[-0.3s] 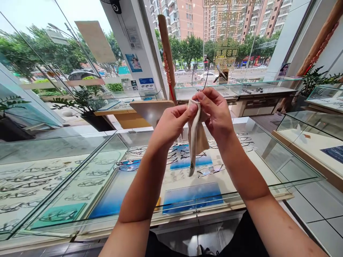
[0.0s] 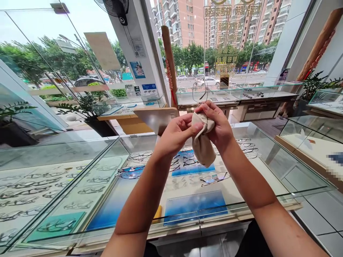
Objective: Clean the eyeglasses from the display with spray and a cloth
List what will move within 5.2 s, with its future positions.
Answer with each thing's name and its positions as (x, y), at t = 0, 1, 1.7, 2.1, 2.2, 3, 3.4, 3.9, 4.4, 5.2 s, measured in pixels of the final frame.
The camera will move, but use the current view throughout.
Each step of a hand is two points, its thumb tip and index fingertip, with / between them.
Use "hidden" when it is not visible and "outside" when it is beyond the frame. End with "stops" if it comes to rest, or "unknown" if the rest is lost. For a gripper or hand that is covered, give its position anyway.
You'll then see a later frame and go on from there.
beige cleaning cloth: (203, 139) (196, 140) (196, 141) (191, 136) (191, 140) (186, 136) (185, 135) (190, 136) (190, 132) (188, 145)
thin metal-framed eyeglasses: (200, 99) (199, 102) (199, 102) (196, 101) (197, 101) (194, 120) stops
left hand: (207, 127)/(207, 125) (196, 113)/(199, 123) (199, 115)/(204, 120) (201, 115)/(199, 114) (194, 112)/(197, 115) (178, 105)/(182, 114) (187, 112)/(185, 111) (195, 118)/(192, 115) (186, 120)/(186, 118) (186, 110)/(188, 118)
right hand: (202, 105)/(203, 110) (197, 110)/(199, 113) (198, 108)/(201, 112) (194, 110)/(196, 112) (194, 111)/(197, 112) (192, 127)/(196, 127) stops

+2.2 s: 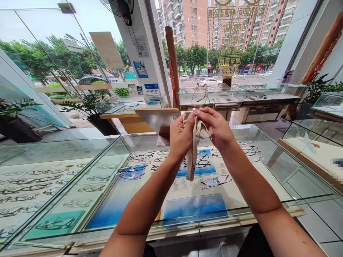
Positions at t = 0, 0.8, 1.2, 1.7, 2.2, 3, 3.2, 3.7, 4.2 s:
beige cleaning cloth: (193, 141) (188, 137) (187, 136) (192, 138) (192, 134) (190, 146) (196, 136) (184, 146) (169, 145)
thin metal-framed eyeglasses: (200, 102) (196, 121) (196, 120) (197, 121) (197, 122) (196, 121) (198, 119) (194, 129) (205, 119)
left hand: (197, 113)/(200, 116) (180, 105)/(185, 115) (190, 113)/(188, 112) (198, 120)/(194, 116) (189, 121)/(189, 119) (189, 111)/(190, 119) (198, 126)/(193, 115) (185, 106)/(184, 122) (177, 108)/(180, 111)
right hand: (197, 112)/(199, 113) (195, 128)/(198, 129) (195, 126)/(198, 127) (196, 128)/(196, 128) (196, 127)/(199, 128) (196, 126)/(197, 128) (198, 125)/(199, 127) (190, 130)/(189, 132) (209, 120)/(210, 124)

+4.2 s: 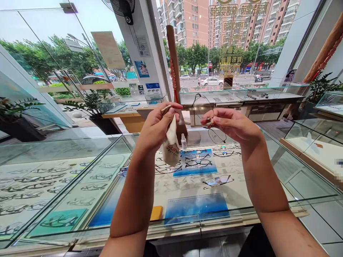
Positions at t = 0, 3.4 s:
beige cleaning cloth: (171, 144) (164, 130)
thin metal-framed eyeglasses: (208, 119) (191, 99)
left hand: (179, 107)/(182, 110) (180, 108)/(164, 93)
right hand: (212, 119)/(213, 123) (213, 108)/(214, 96)

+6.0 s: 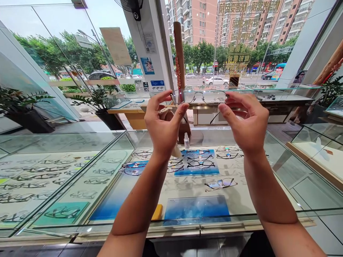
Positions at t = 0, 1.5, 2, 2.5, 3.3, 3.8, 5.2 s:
beige cleaning cloth: hidden (173, 122) (182, 139) (183, 141) (187, 145) (194, 153) (194, 213)
thin metal-framed eyeglasses: (199, 97) (199, 102) (200, 103) (200, 101) (204, 102) (213, 96) (245, 155)
right hand: (222, 106)/(223, 95) (230, 97)/(221, 95) (230, 96)/(223, 96) (230, 98)/(221, 98) (236, 96)/(225, 98) (217, 113)/(217, 112) (239, 156)/(238, 156)

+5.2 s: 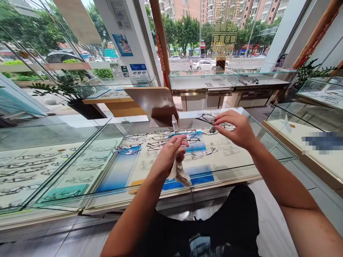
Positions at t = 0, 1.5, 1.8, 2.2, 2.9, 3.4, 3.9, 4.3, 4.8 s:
beige cleaning cloth: (181, 171) (171, 180) (171, 180) (172, 180) (175, 147) (177, 149) (176, 148) (173, 143) (171, 142)
thin metal-framed eyeglasses: hidden (216, 139) (209, 137) stops
black-framed eyeglasses: (210, 129) (210, 129) (212, 130) (211, 127) (187, 118) (187, 123) (192, 123) (195, 124) (199, 118)
left hand: (183, 137)/(186, 138) (159, 151)/(159, 157) (161, 152)/(158, 164) (161, 152)/(159, 165) (187, 117)/(186, 121) (188, 125)/(186, 129) (185, 124)/(184, 127) (175, 122)/(170, 126) (161, 113)/(164, 118)
right hand: (215, 128)/(214, 128) (215, 135)/(215, 135) (213, 131)/(212, 132) (215, 127)/(215, 129) (193, 120)/(187, 120) (190, 123)/(189, 124) (195, 123)/(196, 125) (200, 124)/(203, 126) (204, 118)/(205, 120)

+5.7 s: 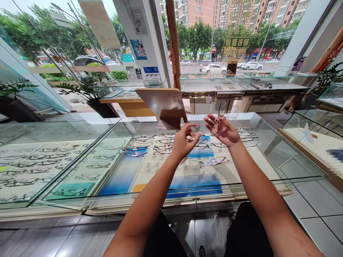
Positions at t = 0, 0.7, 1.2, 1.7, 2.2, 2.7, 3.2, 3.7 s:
small white spray bottle: (182, 124) (182, 124) (181, 124) (182, 127) (185, 133) (191, 135) (178, 121) (182, 126)
beige cleaning cloth: (189, 141) (181, 150) (182, 146) (183, 145) (185, 151) (185, 155) (182, 148) (182, 150)
black-framed eyeglasses: (218, 119) (224, 116) (223, 114) (209, 119) (196, 131) (203, 124) (209, 120) (210, 120)
left hand: (200, 135)/(197, 125) (186, 127)/(182, 126) (183, 124)/(184, 123) (174, 116)/(187, 132) (189, 124)/(187, 134) (199, 132)/(192, 140) (181, 121)/(181, 121) (183, 127)/(181, 124)
right hand: (221, 118)/(219, 121) (227, 115)/(225, 116) (226, 117)/(224, 118) (210, 123)/(210, 125) (197, 133)/(198, 135) (204, 125)/(204, 128) (210, 121)/(209, 123) (209, 121)/(209, 122)

